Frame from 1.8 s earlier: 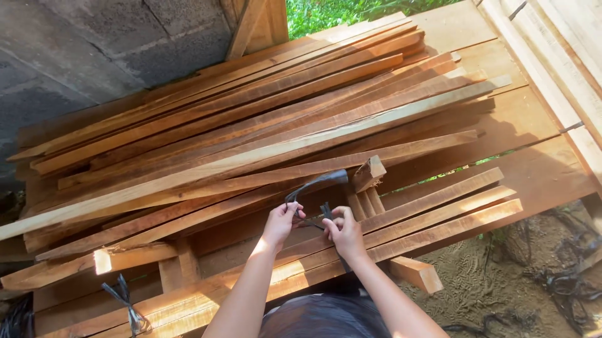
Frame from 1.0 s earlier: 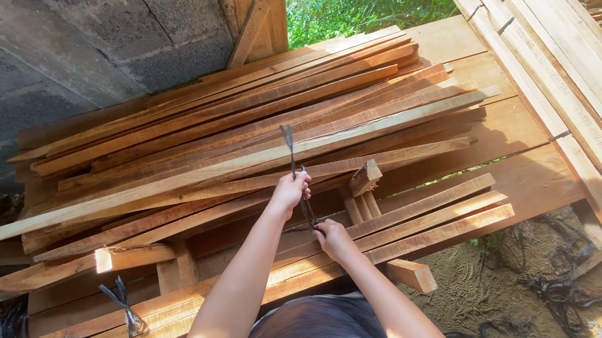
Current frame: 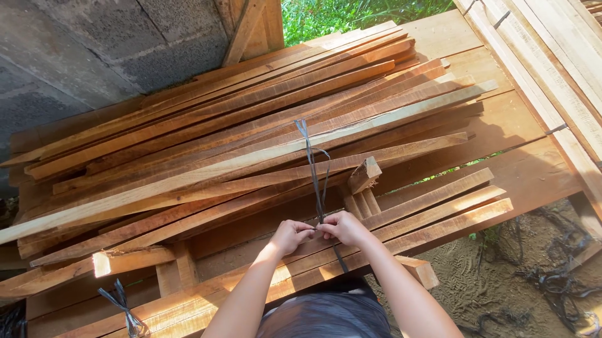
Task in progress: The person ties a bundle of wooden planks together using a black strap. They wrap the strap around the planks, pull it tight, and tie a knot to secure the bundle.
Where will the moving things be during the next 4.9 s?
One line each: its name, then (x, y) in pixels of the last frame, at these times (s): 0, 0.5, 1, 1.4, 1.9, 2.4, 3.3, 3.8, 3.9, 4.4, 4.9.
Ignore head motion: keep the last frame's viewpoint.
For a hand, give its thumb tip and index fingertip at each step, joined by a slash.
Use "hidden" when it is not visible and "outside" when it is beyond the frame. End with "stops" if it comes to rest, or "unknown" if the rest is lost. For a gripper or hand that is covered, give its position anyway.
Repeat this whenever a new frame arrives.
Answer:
black strap: (321, 221) (325, 218) (329, 218) (332, 221) (329, 227) (328, 230) (324, 234) (327, 233) (326, 231) (327, 226) (327, 234)
left hand: (310, 234)/(315, 232) (323, 228)/(324, 224) (323, 227)/(323, 227) (323, 230)/(324, 230) (324, 229)/(324, 229) (324, 229)/(324, 228) (313, 233)/(314, 232) (315, 219)/(313, 221) (318, 214)/(315, 217) (316, 210)/(318, 214) (312, 210)/(314, 213)
right hand: (322, 229)/(323, 236) (324, 223)/(322, 230) (324, 232)/(323, 225) (331, 229)/(327, 230) (332, 233)/(327, 236) (329, 231)/(326, 237) (334, 248)/(341, 253) (336, 237)/(334, 236) (334, 233)/(329, 234) (340, 231)/(335, 229) (339, 245)/(334, 248)

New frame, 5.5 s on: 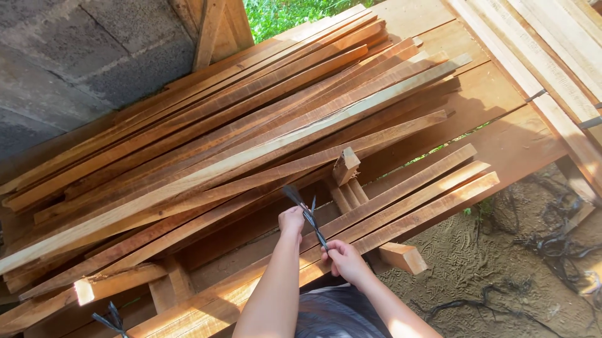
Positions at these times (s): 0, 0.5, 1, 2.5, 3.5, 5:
bundle of wooden planks: (251, 284) (251, 284) (251, 284) (251, 284) (228, 290) (182, 301)
black strap: (317, 232) (321, 230) (327, 235) (327, 215) stops
left hand: (303, 204)/(303, 205) (314, 214)/(313, 212) (322, 230)/(320, 232) (290, 285)/(266, 253) (234, 291)/(247, 288) outside
right hand: (332, 252)/(321, 251) (317, 216)/(318, 219) (311, 209)/(309, 216) (293, 280)/(287, 236) (213, 292)/(238, 270) (100, 336)/(113, 309)

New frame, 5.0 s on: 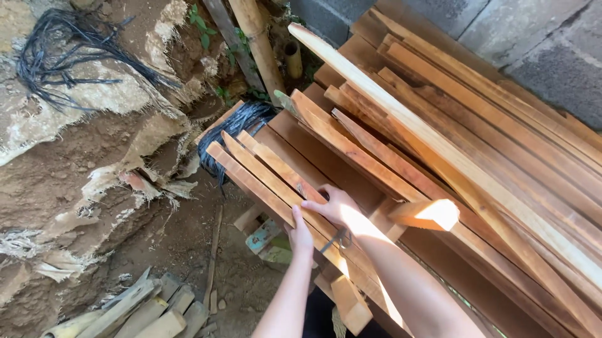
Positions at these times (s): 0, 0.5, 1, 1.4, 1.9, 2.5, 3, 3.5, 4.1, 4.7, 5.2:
bundle of wooden planks: (374, 282) (404, 320) outside outside outside outside outside (412, 331) outside outside outside
left hand: (297, 210)/(294, 221) outside outside outside outside outside outside outside outside outside outside
right hand: (305, 205)/(316, 194) outside outside outside outside outside outside outside outside outside outside

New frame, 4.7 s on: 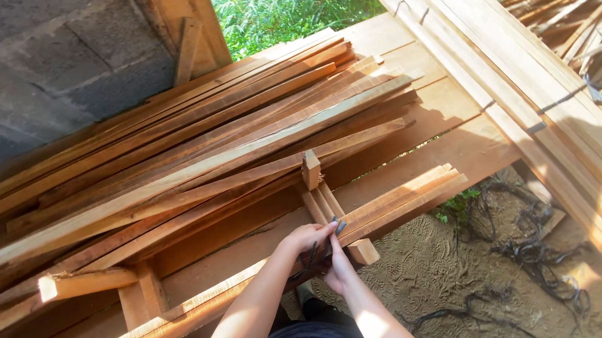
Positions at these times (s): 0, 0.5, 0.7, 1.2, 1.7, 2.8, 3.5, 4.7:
bundle of wooden planks: (259, 284) (257, 283) (257, 281) (202, 307) (193, 311) (191, 318) (206, 292) (218, 295)
black strap: (325, 244) (323, 244) (327, 242) (294, 269) (302, 256) (317, 252) (292, 242) (306, 258)
left hand: (333, 225)/(326, 238) (337, 216)/(327, 234) (325, 232)/(318, 236) (179, 335)/(202, 332) (164, 326)/(191, 314) (165, 336)/(195, 325) (183, 313)/(204, 305) (318, 228)/(305, 218)
right hand: (334, 232)/(311, 242) (340, 213)/(317, 227) (334, 232)/(315, 241) (210, 308)/(212, 284) (166, 324)/(187, 297) (224, 298)/(244, 270) (238, 293)/(216, 262) (336, 261)/(332, 267)

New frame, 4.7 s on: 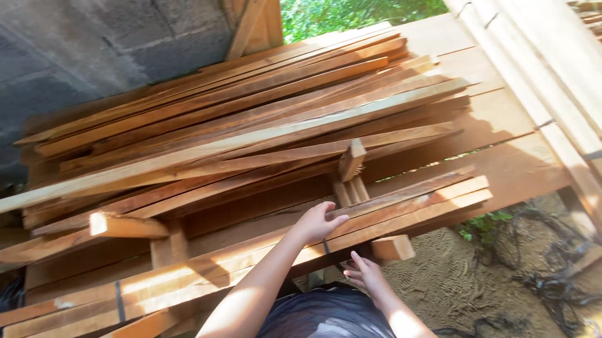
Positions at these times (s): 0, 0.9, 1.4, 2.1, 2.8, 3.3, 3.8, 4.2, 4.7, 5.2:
bundle of wooden planks: (240, 264) (269, 260) (232, 273) (233, 259) (202, 274) (168, 286) (170, 282) (161, 280) (199, 271) (226, 267)
black strap: (325, 247) (325, 252) (317, 231) (318, 224) (304, 224) hidden hidden hidden (316, 243) (318, 253)
left hand: (345, 219)/(332, 208) (360, 219)/(340, 215) (278, 277)/(254, 239) (232, 282)/(236, 234) (139, 297)/(136, 276) (78, 317)/(101, 311) (81, 307)/(92, 311) (80, 318)/(98, 320) (209, 293)/(213, 294) (228, 279)/(221, 255)
right hand: (356, 255)/(350, 261) (351, 231)/(338, 244) (286, 281)/(287, 240) (253, 280)/(252, 225) (204, 260)/(202, 246) (68, 307)/(90, 289) (80, 302)/(114, 273) (82, 296)/(57, 287) (280, 239)/(284, 219) (266, 251)/(281, 233)

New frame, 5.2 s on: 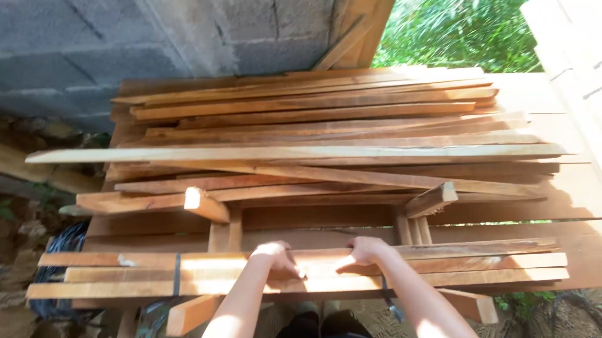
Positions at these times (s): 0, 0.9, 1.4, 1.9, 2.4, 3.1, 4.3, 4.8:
bundle of wooden planks: (293, 271) (296, 281) (304, 284) (308, 292) (308, 287) (301, 286) (299, 280) (296, 268)
black strap: (386, 286) hidden hidden (399, 284) (399, 283) (396, 279) (395, 272) (382, 252)
left hand: (300, 286)/(289, 257) (290, 296)/(289, 263) (302, 296)/(301, 269) (385, 304)/(371, 266) (391, 295)/(383, 275) (296, 298)/(293, 254) (278, 283)/(283, 303) (266, 265)/(276, 270)
right hand: (336, 268)/(347, 253) (352, 296)/(355, 259) (364, 296)/(362, 267) (419, 300)/(400, 308) (429, 277)/(399, 279) (345, 306)/(350, 265) (307, 262)/(320, 263) (304, 245)/(331, 258)

